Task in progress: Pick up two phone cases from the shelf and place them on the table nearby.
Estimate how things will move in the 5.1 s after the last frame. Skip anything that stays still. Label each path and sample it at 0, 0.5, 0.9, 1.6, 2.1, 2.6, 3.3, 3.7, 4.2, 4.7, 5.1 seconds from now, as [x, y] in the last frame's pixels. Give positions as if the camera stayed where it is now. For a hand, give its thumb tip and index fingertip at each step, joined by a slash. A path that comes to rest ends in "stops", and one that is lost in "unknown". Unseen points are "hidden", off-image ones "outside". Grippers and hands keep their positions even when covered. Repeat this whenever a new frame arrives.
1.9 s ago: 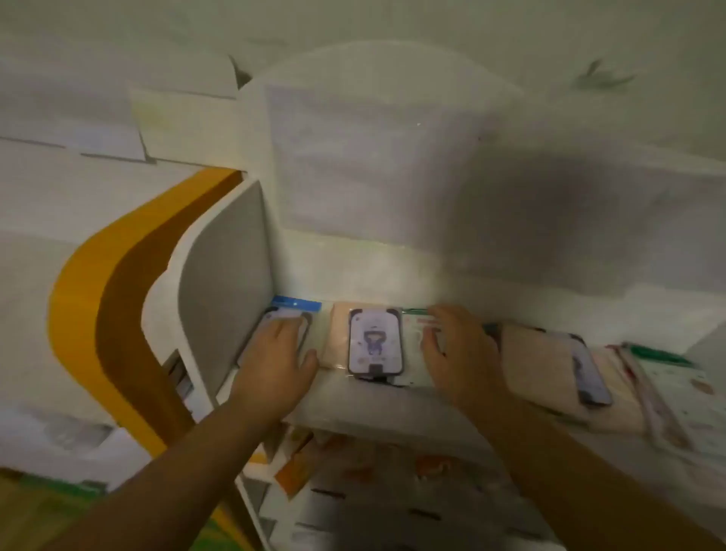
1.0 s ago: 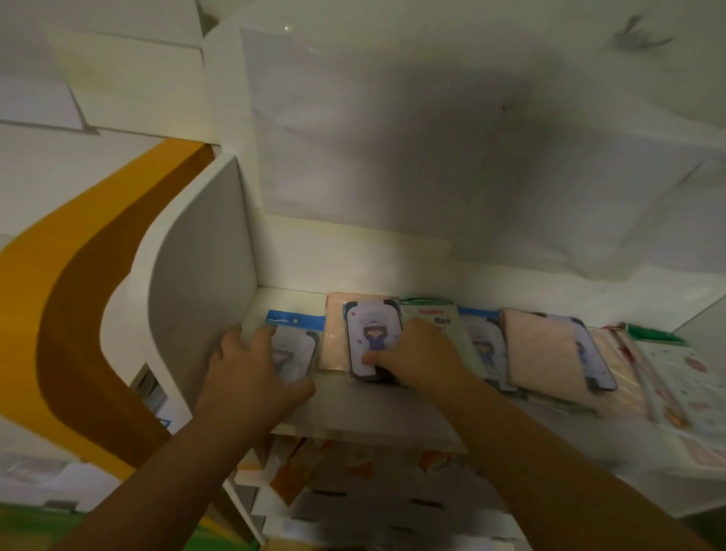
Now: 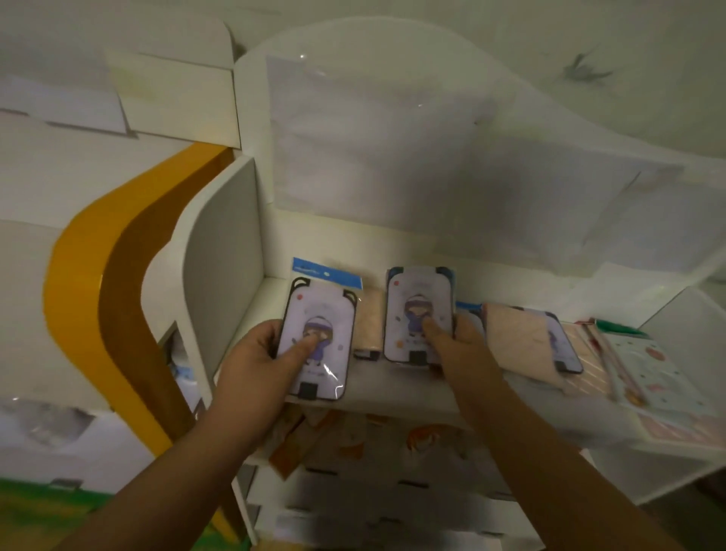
purple cartoon phone case with blue header: [318, 337] [362, 412] [184, 495] outside outside outside outside outside outside hidden hidden
purple cartoon phone case with blue header: [419, 316] [522, 438] [436, 503] outside outside outside outside outside outside outside outside
left hand: [317, 333]/[308, 332] [329, 414]/[328, 391] [129, 498]/[152, 441] outside outside outside outside outside outside outside outside
right hand: [427, 318]/[426, 316] [546, 447]/[521, 437] [469, 509]/[431, 480] outside outside outside outside outside outside outside outside

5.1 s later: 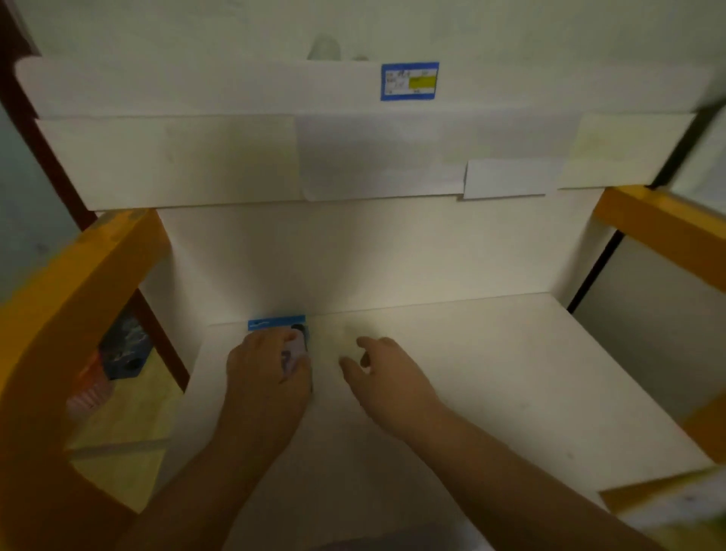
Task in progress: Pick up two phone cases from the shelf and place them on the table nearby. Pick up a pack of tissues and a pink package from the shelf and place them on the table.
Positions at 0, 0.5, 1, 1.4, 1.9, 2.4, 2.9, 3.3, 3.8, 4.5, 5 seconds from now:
pink quilted package: [703, 313] [703, 313] [703, 313] [703, 313] [703, 313] [703, 313] [703, 313] [703, 313] [705, 315] [725, 319] outside
left hand: [304, 354]/[296, 337] [565, 357]/[553, 310] outside outside outside outside outside outside outside/[714, 299] outside outside
right hand: [341, 354]/[356, 333] [675, 367]/[663, 324] outside outside outside outside outside outside outside outside outside

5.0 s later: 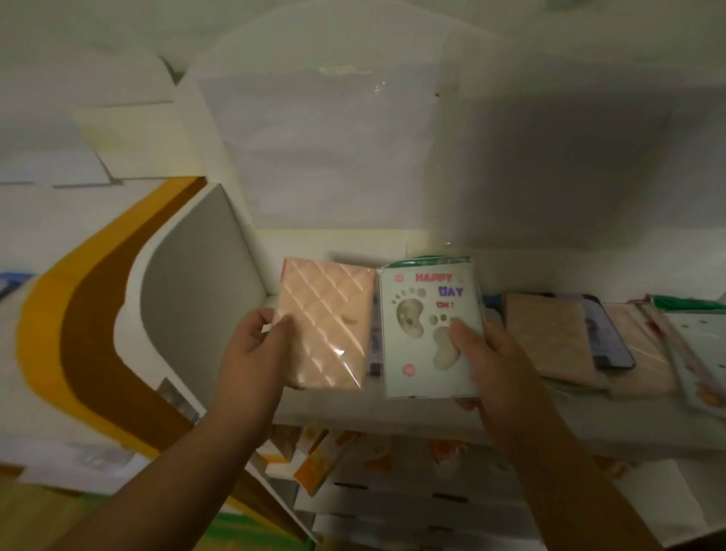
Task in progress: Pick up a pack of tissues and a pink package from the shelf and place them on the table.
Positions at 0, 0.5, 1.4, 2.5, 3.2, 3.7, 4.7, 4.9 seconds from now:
pink quilted package: [324, 324] [240, 308] outside [22, 307] [83, 307] [73, 308] stops
green Happy Day tissue pack: [430, 329] [363, 323] outside [23, 309] [59, 317] [64, 315] [148, 314] [148, 314]
left hand: [285, 315]/[294, 320] [142, 306]/[163, 308] outside outside [12, 307]/[21, 290] [12, 314]/[30, 291] [4, 313]/[32, 298] outside/[13, 285]
right hand: [454, 323]/[446, 316] [380, 329]/[377, 317] outside [4, 321]/[10, 308] [44, 329]/[49, 316] [49, 322]/[60, 312] [118, 312]/[149, 292] [44, 309]/[67, 292]

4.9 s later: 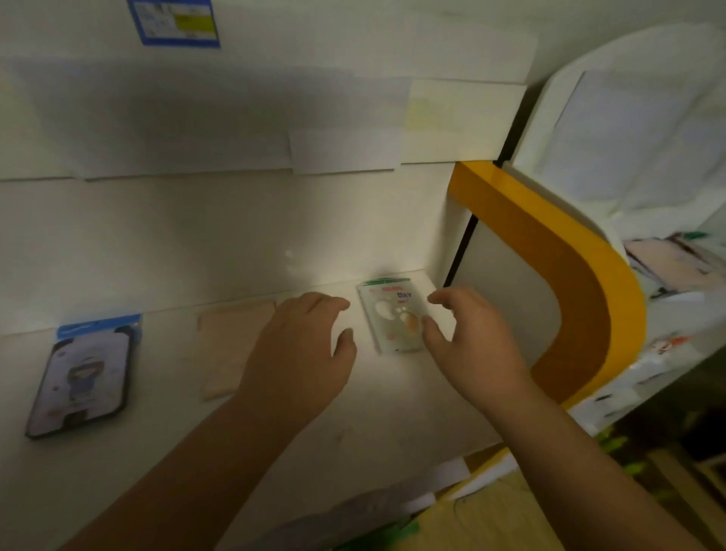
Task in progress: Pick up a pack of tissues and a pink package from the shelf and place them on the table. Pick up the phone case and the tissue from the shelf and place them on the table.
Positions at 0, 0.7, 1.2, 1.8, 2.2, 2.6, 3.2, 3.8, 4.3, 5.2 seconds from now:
green tissue pack with bear and footprints: [611, 275] [611, 275] [611, 275] [611, 275] [611, 275] [611, 275] [616, 269] [648, 258] [674, 251] [683, 246]
left hand: [346, 329]/[346, 302] [549, 339]/[537, 284] outside outside [720, 299]/[700, 264] [683, 283]/[648, 255] [673, 278]/[646, 251] [667, 281]/[641, 259] [632, 292]/[584, 274] [625, 273]/[599, 278]
right hand: [424, 317]/[428, 294] [665, 366]/[679, 318] outside outside outside [656, 293]/[658, 272] [631, 292]/[622, 251] [673, 256]/[662, 250] [701, 252]/[692, 245] [709, 249]/[704, 240]

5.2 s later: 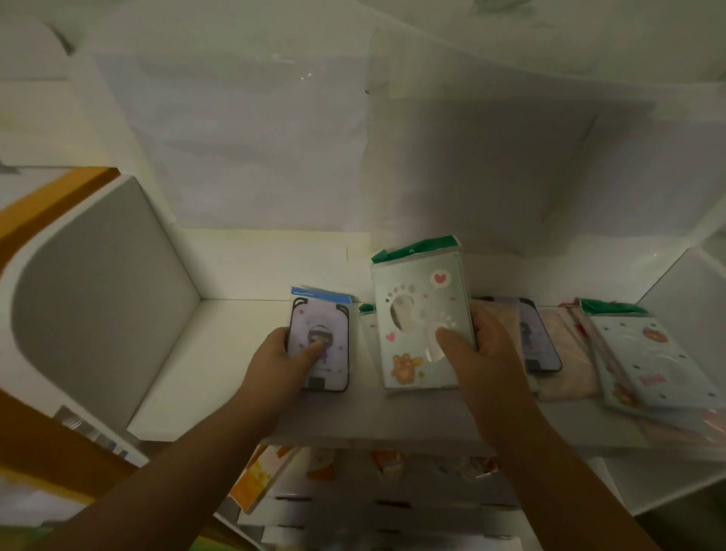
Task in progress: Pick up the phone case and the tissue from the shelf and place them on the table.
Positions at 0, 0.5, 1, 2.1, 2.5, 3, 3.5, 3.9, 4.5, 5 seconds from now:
purple cartoon phone case with blue header: [319, 342] [306, 323] [183, 340] outside outside outside outside outside outside outside
green tissue pack with bear and footprints: [422, 316] [411, 316] [318, 339] outside outside outside outside outside outside outside
left hand: [323, 336]/[309, 335] [291, 312]/[291, 316] [141, 335]/[153, 333] outside outside outside outside outside outside outside
right hand: [438, 329]/[436, 313] [428, 328]/[427, 312] [339, 357]/[334, 337] outside outside outside outside outside outside outside

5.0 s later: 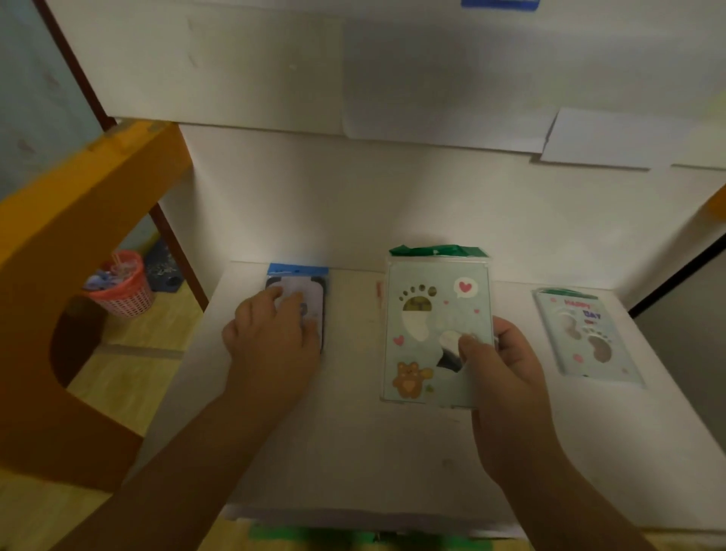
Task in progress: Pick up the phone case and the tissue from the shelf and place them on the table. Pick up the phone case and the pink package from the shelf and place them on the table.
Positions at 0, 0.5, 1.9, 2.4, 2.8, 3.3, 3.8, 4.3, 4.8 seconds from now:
green tissue pack with bear and footprints: [437, 328] [533, 342] [578, 335] [577, 335] [577, 335] [577, 335] [577, 335] hidden hidden
left hand: [309, 319]/[295, 289] [433, 354]/[447, 311] [548, 373]/[548, 338] [552, 364]/[552, 312] [653, 391]/[654, 306] outside outside outside outside
right hand: [465, 338]/[458, 322] [570, 354]/[563, 333] [616, 340]/[625, 343] [632, 378]/[639, 341] outside outside outside outside outside

